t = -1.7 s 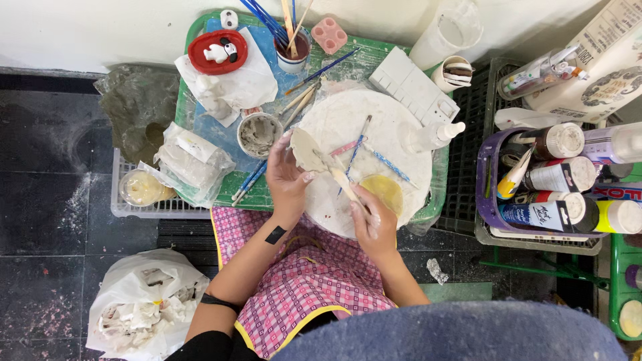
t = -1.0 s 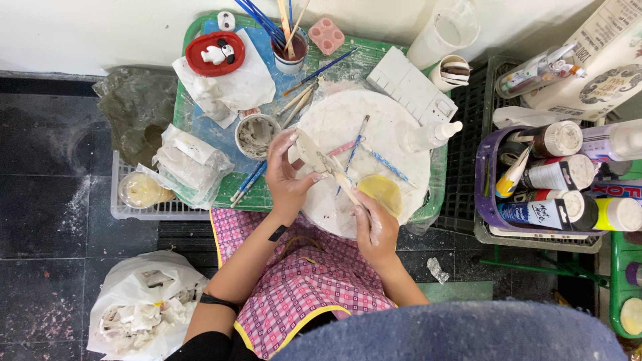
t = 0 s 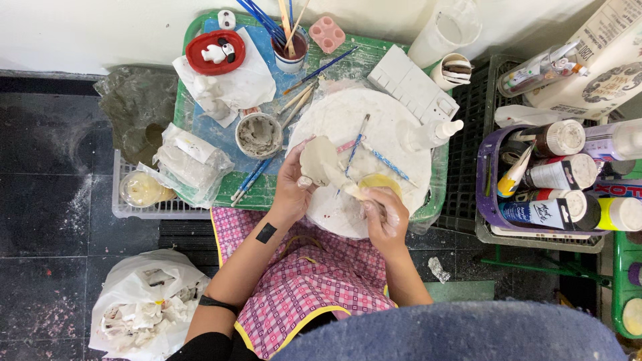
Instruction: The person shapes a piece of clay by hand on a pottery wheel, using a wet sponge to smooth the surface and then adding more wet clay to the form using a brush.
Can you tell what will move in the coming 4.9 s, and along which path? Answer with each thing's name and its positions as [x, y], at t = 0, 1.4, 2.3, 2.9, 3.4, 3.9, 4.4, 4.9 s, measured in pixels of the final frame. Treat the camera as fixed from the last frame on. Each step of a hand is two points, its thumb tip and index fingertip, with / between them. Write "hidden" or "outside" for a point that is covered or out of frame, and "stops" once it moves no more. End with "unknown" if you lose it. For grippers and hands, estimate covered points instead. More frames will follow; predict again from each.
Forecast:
flat oval piece of grey clay: [319, 160] [309, 154] [313, 157] [312, 159] [303, 152] [313, 159] [316, 162] [310, 160]
wooden clay modeling tool: [353, 190] [382, 192] [344, 185] [345, 180] [352, 190] [352, 183] [356, 181] [361, 189]
left hand: [310, 179]/[310, 141] [306, 170]/[298, 137] [315, 181]/[295, 140] [313, 186]/[294, 142] [303, 175]/[286, 138] [310, 183]/[301, 144] [308, 183]/[305, 144] [295, 173]/[305, 141]
right hand: [368, 201]/[366, 192] [383, 198]/[384, 186] [358, 199]/[350, 184] [359, 195]/[355, 181] [374, 201]/[366, 191] [372, 195]/[364, 184] [377, 191]/[371, 182] [382, 194]/[375, 188]

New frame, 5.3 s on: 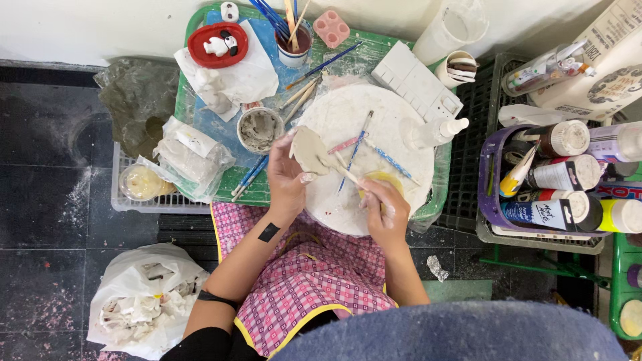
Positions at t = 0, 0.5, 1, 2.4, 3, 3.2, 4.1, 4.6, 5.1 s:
wooden clay modeling tool: [352, 178] [356, 176] [367, 181] [355, 186] [355, 178] [353, 184] [357, 198] [355, 193] [355, 191]
right hand: [368, 192]/[363, 181] [374, 190]/[371, 183] [379, 195]/[376, 182] [375, 199]/[374, 192] [372, 191]/[371, 183] [369, 198]/[366, 188] [374, 205]/[371, 200] [370, 204]/[369, 194] [371, 202]/[368, 194]

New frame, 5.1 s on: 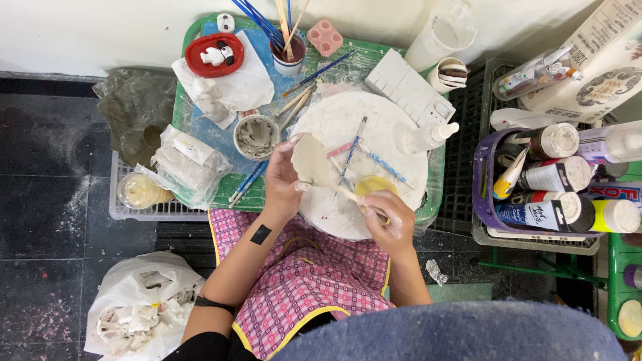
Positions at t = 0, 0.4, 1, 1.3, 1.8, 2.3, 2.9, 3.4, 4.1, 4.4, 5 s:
flat oval piece of grey clay: [310, 159] [312, 163] [307, 158] [296, 153] [307, 158] [307, 157] [309, 153] [321, 165] [338, 180] [339, 181] [343, 186]
wooden clay modeling tool: [351, 196] [355, 182] [347, 181] [353, 190] [346, 184] [346, 178] [345, 180] [377, 178] [363, 158] [374, 160] [386, 162]
left hand: [308, 186]/[296, 144] [310, 191]/[300, 145] [302, 183]/[293, 141] [291, 177]/[281, 138] [305, 184]/[292, 139] [306, 183]/[292, 140] [323, 177]/[294, 137] [331, 192]/[305, 141] [340, 210]/[325, 145] [341, 209]/[326, 144] [343, 214]/[320, 144]
right hand: [367, 206]/[364, 198] [374, 195]/[371, 187] [367, 195]/[362, 187] [369, 205]/[364, 195] [363, 196]/[361, 188] [363, 191]/[361, 184] [365, 196]/[358, 188] [382, 188]/[382, 178] [372, 171]/[359, 163] [380, 174]/[367, 166] [388, 183]/[376, 169]

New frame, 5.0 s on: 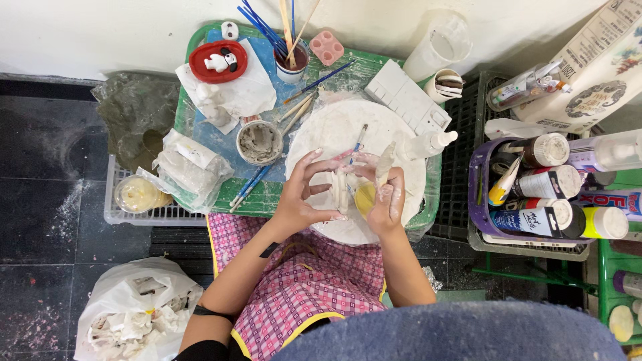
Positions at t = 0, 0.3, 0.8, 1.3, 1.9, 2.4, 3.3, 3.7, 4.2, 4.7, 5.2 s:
flat oval piece of grey clay: [341, 191] [341, 191] [339, 189] [340, 190] [335, 186] [312, 172] [314, 167] [313, 166] [316, 167] [314, 172] [317, 176]
wooden clay modeling tool: [384, 167] [391, 174] [397, 182] [393, 204] [408, 203] [403, 175] [381, 186] [388, 188] [391, 190] [391, 194] [388, 195]
left hand: [341, 219]/[320, 150] [341, 219]/[320, 152] [340, 218]/[323, 151] [341, 217]/[326, 152] [337, 211]/[321, 148] [286, 178]/[318, 151] [301, 183]/[310, 148] [312, 188]/[301, 145] [318, 194]/[302, 148] [329, 196]/[295, 155] [330, 190]/[303, 176]
right hand: [386, 188]/[374, 174] [390, 192]/[380, 178] [392, 198]/[383, 181] [386, 209]/[379, 191] [391, 213]/[387, 193] [398, 179]/[388, 180] [345, 193]/[362, 198] [348, 200]/[359, 200] [366, 194]/[369, 195] [368, 198]/[367, 199] [367, 198]/[367, 201]

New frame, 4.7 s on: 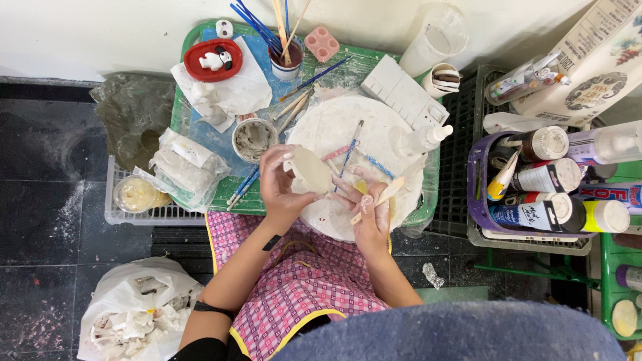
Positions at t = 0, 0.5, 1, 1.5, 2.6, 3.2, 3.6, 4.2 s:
flat oval piece of grey clay: [311, 170] [314, 174] [312, 176] [307, 163] [315, 180] [322, 179] [313, 178] [314, 178]
wooden clay modeling tool: [389, 192] [386, 192] [398, 185] [381, 173] [406, 199] [418, 190] [421, 182] [377, 178]
left hand: [326, 195]/[292, 154] [328, 189]/[300, 175] [328, 201]/[289, 160] [290, 170]/[301, 152] [284, 172]/[321, 166] [291, 179]/[325, 166] [282, 171]/[320, 166] [282, 175]/[319, 163]
right hand: [365, 196]/[365, 197] [365, 195]/[365, 199] [384, 187]/[381, 193] [346, 190]/[360, 196] [367, 190]/[376, 194] [374, 190]/[384, 191] [379, 183]/[391, 188] [376, 195]/[368, 201]

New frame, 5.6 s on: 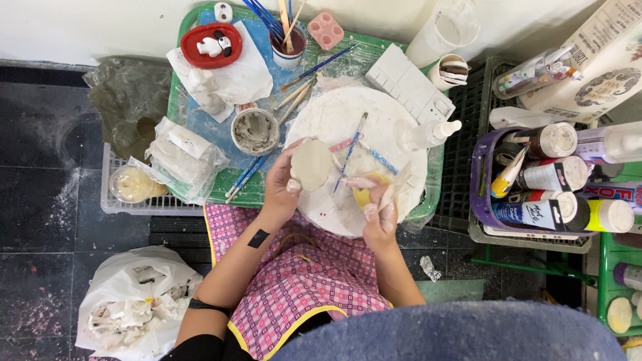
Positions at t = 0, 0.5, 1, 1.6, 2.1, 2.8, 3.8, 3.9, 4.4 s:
flat oval piece of grey clay: [311, 164] [318, 168] [325, 179] [326, 183] [292, 176] [311, 182] stops
wooden clay modeling tool: [393, 188] [392, 191] [407, 185] [398, 177] [403, 179] [401, 177] [413, 183] stops
left hand: [298, 184]/[307, 146] [310, 195]/[309, 151] [334, 209]/[315, 161] [338, 209]/[320, 162] [294, 201]/[290, 153] [315, 208]/[313, 155] [294, 208]/[290, 182] [295, 212]/[288, 183] [299, 218]/[288, 189]
right hand: [368, 204]/[370, 202] [358, 205]/[363, 199] [379, 193]/[382, 193] [361, 189]/[377, 191] [375, 188]/[384, 193] [374, 188]/[384, 195] [372, 194]/[392, 194] stops

